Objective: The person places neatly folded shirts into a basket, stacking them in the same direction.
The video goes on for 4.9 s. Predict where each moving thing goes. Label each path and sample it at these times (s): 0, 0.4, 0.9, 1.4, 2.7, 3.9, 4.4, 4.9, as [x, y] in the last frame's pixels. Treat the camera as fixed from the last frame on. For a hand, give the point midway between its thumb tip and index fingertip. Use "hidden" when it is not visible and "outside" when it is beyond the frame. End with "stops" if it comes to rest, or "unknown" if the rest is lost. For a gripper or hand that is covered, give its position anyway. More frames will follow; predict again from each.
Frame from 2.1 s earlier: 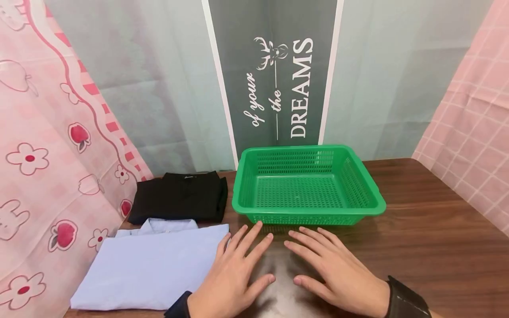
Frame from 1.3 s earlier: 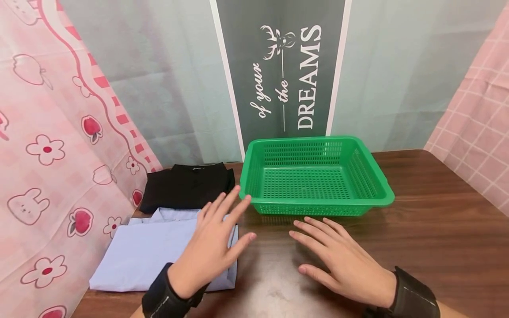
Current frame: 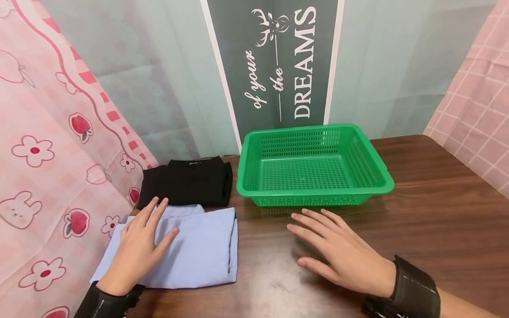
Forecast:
light blue folded shirt: [172, 247] [172, 247] [174, 246] [181, 248] [223, 271] [243, 273] [257, 276] [276, 260]
left hand: [175, 218] [168, 228] [163, 237] [173, 245] [213, 263] [231, 263] [245, 267] [257, 273]
right hand: [297, 246] [297, 246] [298, 244] [298, 244] [297, 252] [294, 277] [312, 282] [331, 272]

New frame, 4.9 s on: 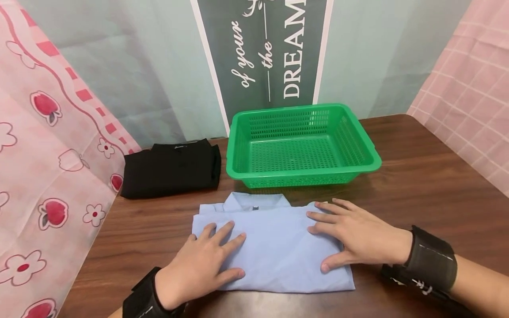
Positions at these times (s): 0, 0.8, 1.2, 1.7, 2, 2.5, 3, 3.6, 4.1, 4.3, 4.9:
light blue folded shirt: [269, 245] [269, 241] [275, 238] [277, 238] [280, 237] [287, 237] [293, 237] stops
left hand: [249, 257] [240, 255] [238, 254] [242, 257] [243, 259] [248, 260] [254, 260] [251, 266] [249, 261] [248, 258] [250, 244]
right hand: [322, 252] [306, 253] [312, 249] [315, 247] [319, 246] [327, 246] stops

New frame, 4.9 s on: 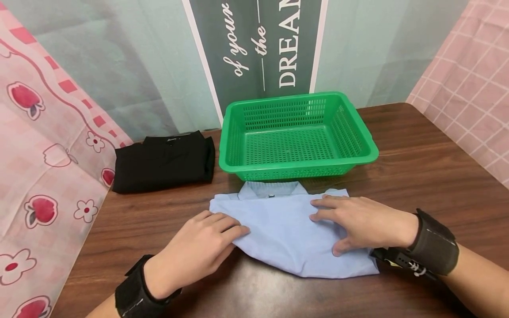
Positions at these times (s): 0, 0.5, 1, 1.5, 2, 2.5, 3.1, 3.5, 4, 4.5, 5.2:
light blue folded shirt: [290, 230] [291, 227] [293, 223] [293, 219] [287, 214] [281, 212] [280, 210] [279, 210] [280, 211] [284, 212] [288, 197]
left hand: [244, 240] [247, 235] [254, 239] [255, 238] [246, 227] [242, 224] [240, 224] [234, 222] [231, 224] [230, 226] [217, 201]
right hand: [327, 239] [305, 238] [285, 280] [296, 275] [309, 250] [311, 232] [335, 220] [347, 211] [356, 195] [359, 195] [364, 186]

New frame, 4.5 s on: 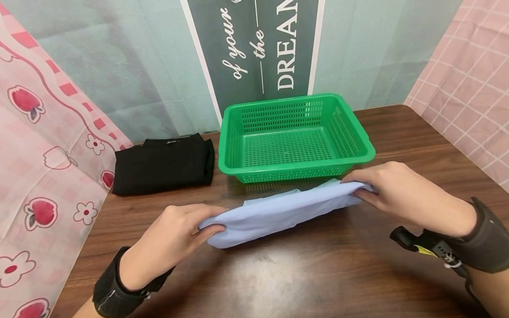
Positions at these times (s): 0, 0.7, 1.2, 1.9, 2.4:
light blue folded shirt: [283, 212] [287, 197] [287, 195] [288, 206] [299, 163]
left hand: [230, 226] [217, 201] [213, 197] [218, 202] [216, 146]
right hand: [357, 195] [362, 186] [361, 179] [374, 189] [414, 129]

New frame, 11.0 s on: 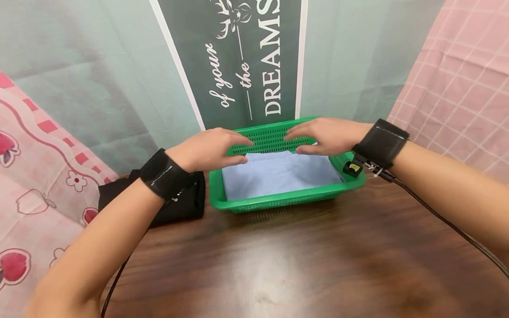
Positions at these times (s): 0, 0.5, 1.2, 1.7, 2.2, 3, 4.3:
left hand: [255, 155] [239, 149] [239, 170] [233, 172] [204, 167] [151, 178] [165, 212]
right hand: [298, 147] [308, 136] [305, 152] [305, 153] unknown

